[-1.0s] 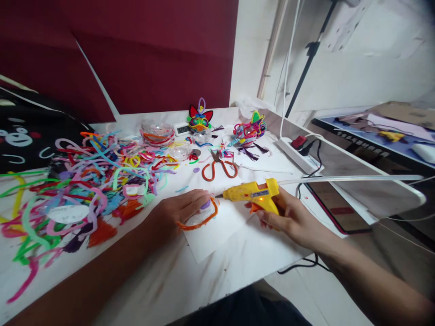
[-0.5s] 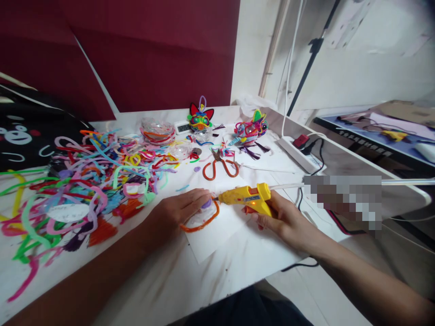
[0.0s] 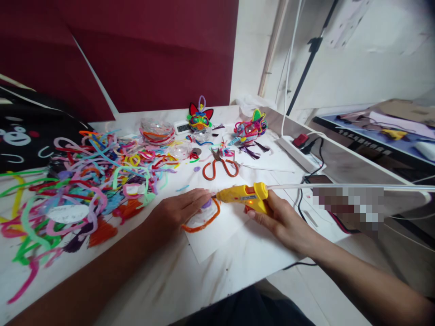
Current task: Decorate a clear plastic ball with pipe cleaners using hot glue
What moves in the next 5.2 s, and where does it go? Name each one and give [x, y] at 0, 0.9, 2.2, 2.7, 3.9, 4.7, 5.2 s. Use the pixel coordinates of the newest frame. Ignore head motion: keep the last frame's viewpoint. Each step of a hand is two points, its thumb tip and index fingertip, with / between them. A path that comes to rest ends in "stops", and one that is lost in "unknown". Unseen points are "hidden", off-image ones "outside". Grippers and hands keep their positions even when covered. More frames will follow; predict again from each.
yellow hot glue gun: [247, 196] [248, 197] [248, 196] [255, 181] [247, 177] stops
orange pipe cleaner: [207, 223] [207, 223] [207, 223] [208, 223] [199, 226] [186, 217] [188, 215]
right hand: [250, 211]/[250, 205] [253, 213]/[260, 216] [251, 213]/[259, 214] [251, 197]/[255, 192] [221, 219]/[214, 216] [212, 219]/[206, 225] [211, 213]/[207, 218]

